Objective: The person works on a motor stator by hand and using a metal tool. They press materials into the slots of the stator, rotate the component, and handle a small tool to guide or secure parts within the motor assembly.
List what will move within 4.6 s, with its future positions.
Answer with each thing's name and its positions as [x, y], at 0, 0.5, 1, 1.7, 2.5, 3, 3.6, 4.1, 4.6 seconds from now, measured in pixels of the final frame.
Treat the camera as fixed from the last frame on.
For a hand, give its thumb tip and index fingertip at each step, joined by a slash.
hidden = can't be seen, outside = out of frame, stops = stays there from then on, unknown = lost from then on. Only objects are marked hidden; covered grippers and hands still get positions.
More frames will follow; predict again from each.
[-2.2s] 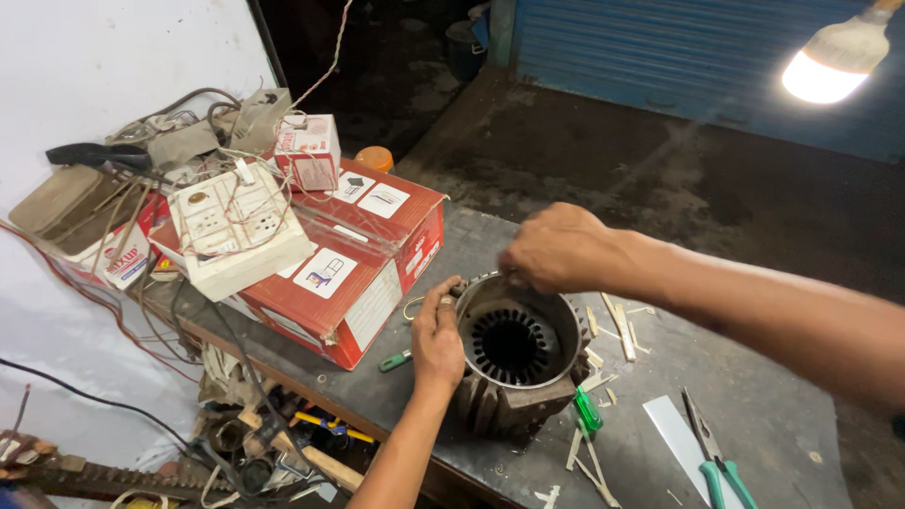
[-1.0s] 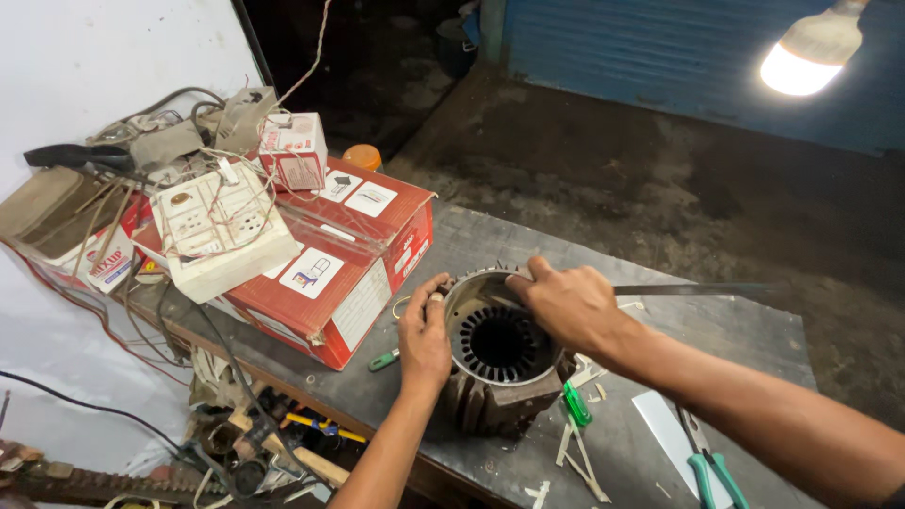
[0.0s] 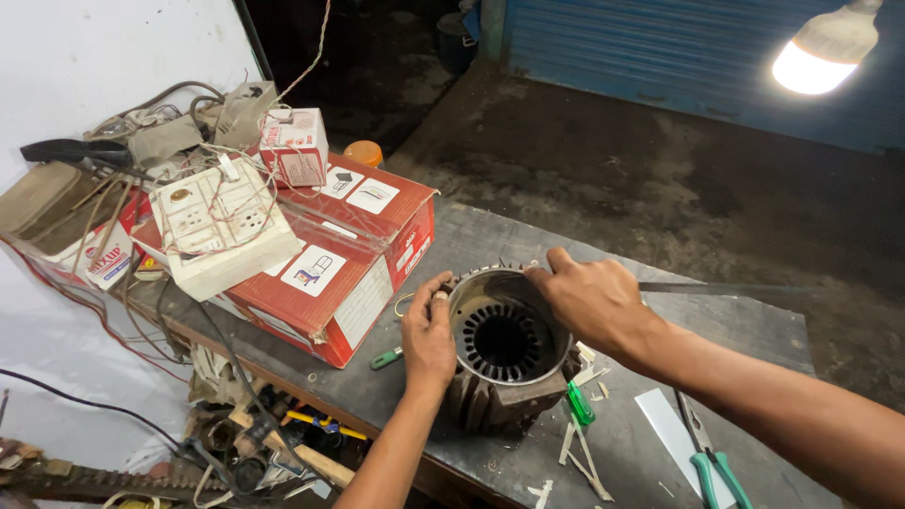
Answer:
long hacksaw blade: [656, 287] [639, 282] [622, 284] [648, 276] [649, 277] [659, 276] [612, 281] [609, 275] [627, 278]
right hand: [547, 293]/[530, 270] [535, 288]/[516, 268] [523, 296]/[506, 282] [544, 293]/[529, 277] [537, 284]/[521, 270] [540, 283]/[526, 269] [518, 297]/[496, 284] [516, 295]/[497, 284] [531, 295]/[509, 281]

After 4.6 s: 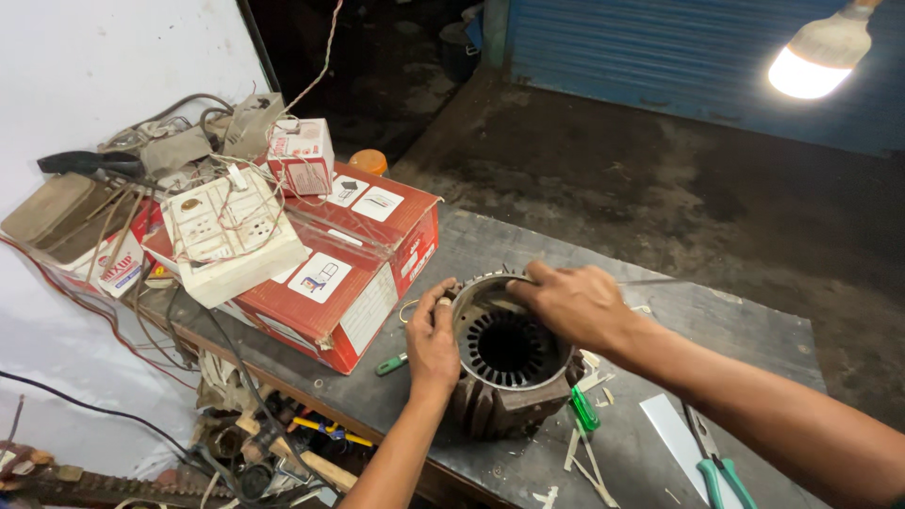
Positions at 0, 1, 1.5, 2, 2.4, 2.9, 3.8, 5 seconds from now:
long hacksaw blade: [629, 283] [654, 279] [632, 281] [608, 279] [610, 278] [607, 279] [606, 268] hidden
right hand: [534, 300]/[512, 286] [542, 289]/[530, 275] [523, 292]/[513, 279] [518, 305]/[491, 293] [521, 298]/[500, 288] [515, 295]/[510, 290] [512, 295]/[515, 290] [487, 290]/[488, 285]

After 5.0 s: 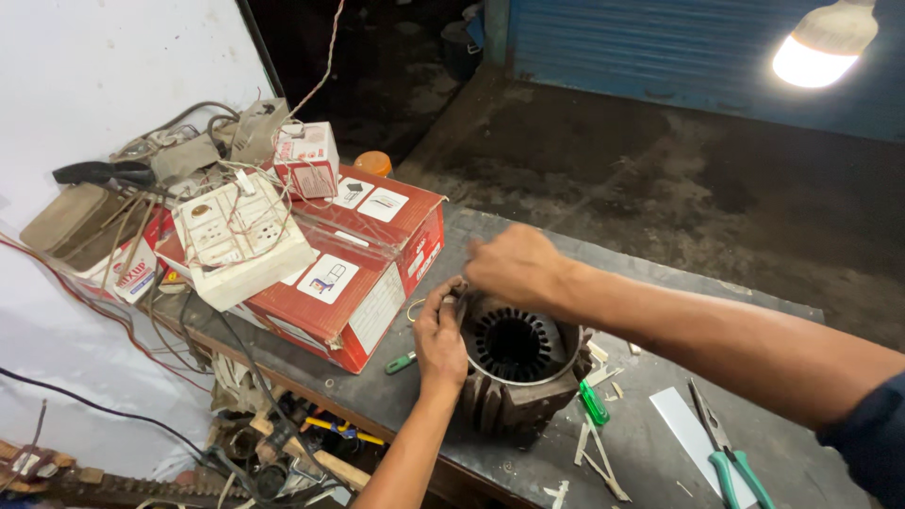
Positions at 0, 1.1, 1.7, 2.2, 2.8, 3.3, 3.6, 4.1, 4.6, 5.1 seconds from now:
long hacksaw blade: hidden [628, 280] [633, 332] [646, 335] [627, 340] [629, 343] [633, 346] [613, 331] [616, 353] [614, 344]
right hand: [490, 284]/[491, 279] [538, 292]/[532, 280] [538, 320]/[529, 309] [542, 330]/[535, 321] [534, 338]/[532, 329] [532, 338]/[520, 323] [531, 340]/[512, 323] [522, 338]/[508, 322] [519, 343]/[501, 329] [545, 335]/[536, 329]

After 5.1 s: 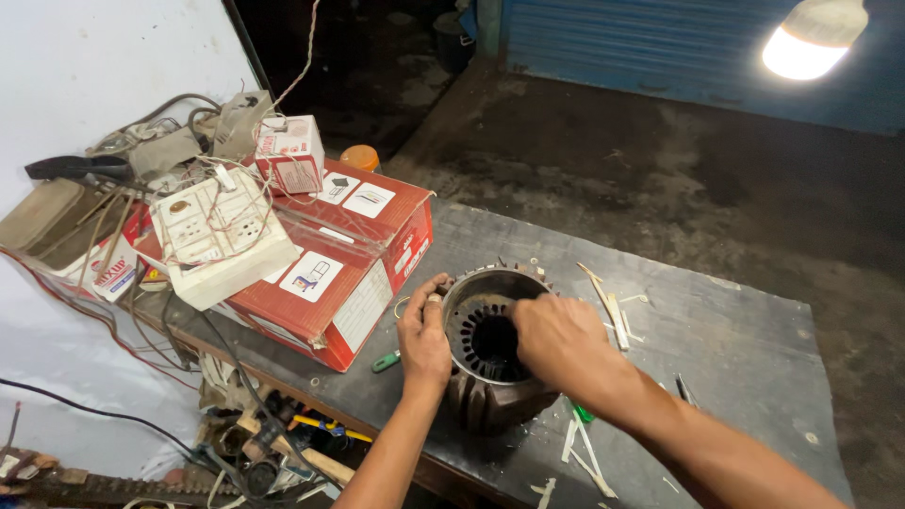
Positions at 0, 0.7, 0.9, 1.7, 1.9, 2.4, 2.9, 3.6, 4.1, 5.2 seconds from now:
long hacksaw blade: [600, 343] [597, 329] [626, 327] [613, 329] [612, 270] [608, 253] [604, 236] [581, 245] [602, 234] [591, 233]
right hand: [530, 334]/[521, 328] [500, 335]/[473, 328] [523, 310]/[503, 293] [525, 321]/[495, 296] [527, 289]/[495, 278] [484, 290]/[497, 280] [506, 272]/[505, 265] [494, 284]/[497, 280] [508, 273]/[505, 268] [496, 281]/[501, 276]

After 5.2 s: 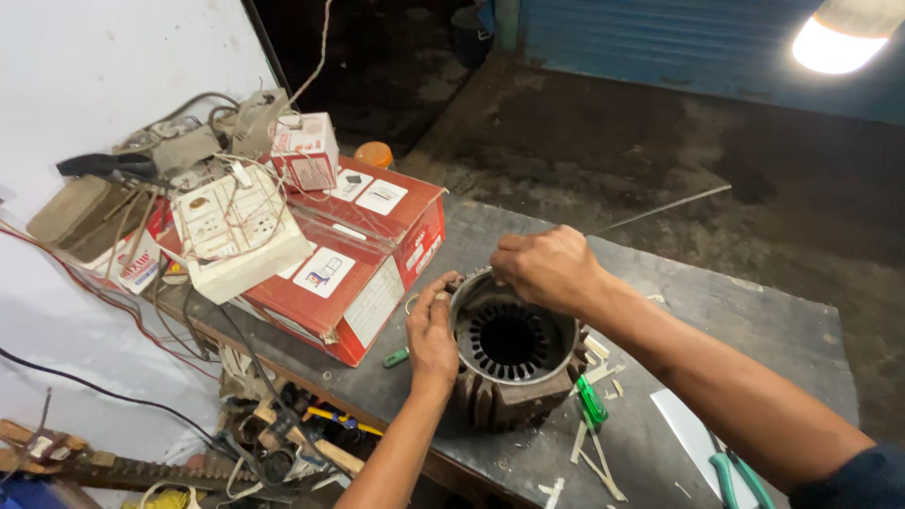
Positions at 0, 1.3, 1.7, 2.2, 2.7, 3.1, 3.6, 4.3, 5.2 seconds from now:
long hacksaw blade: [600, 232] [602, 312] [618, 363] [623, 368] [606, 372] [599, 369] [619, 382] [618, 386] [606, 375]
right hand: [502, 280]/[508, 274] [516, 344]/[497, 330] [512, 357]/[506, 357] [509, 354]/[512, 357] [504, 347]/[505, 351] [502, 345]/[507, 349] [510, 346]/[502, 342] [516, 341]/[509, 341] [511, 333]/[510, 337]

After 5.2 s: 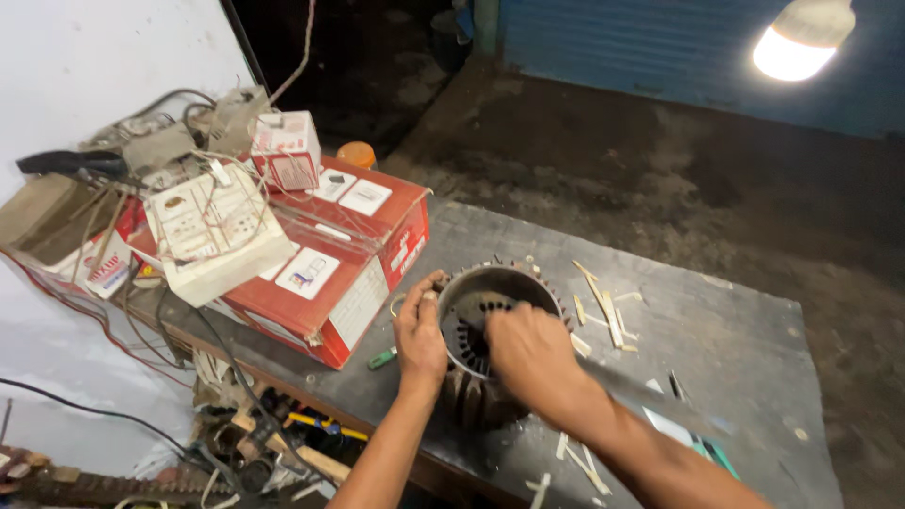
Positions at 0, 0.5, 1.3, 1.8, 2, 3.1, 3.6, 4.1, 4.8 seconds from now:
long hacksaw blade: [597, 373] [608, 366] [605, 373] [603, 369] [680, 380] [625, 298] [619, 360] [611, 372] [595, 360]
left hand: [429, 294]/[442, 276] [430, 297]/[443, 279] [428, 294]/[440, 275] [431, 299]/[444, 283] [436, 287]/[450, 280] [437, 316]/[424, 298] [424, 297]/[435, 282] stops
right hand: [503, 334]/[502, 338] [515, 333]/[520, 341] [504, 332]/[509, 341] [506, 330]/[512, 336] [533, 326]/[527, 309] [528, 290]/[521, 256] [519, 345]/[482, 317] [517, 354]/[476, 319] [500, 338]/[475, 318]

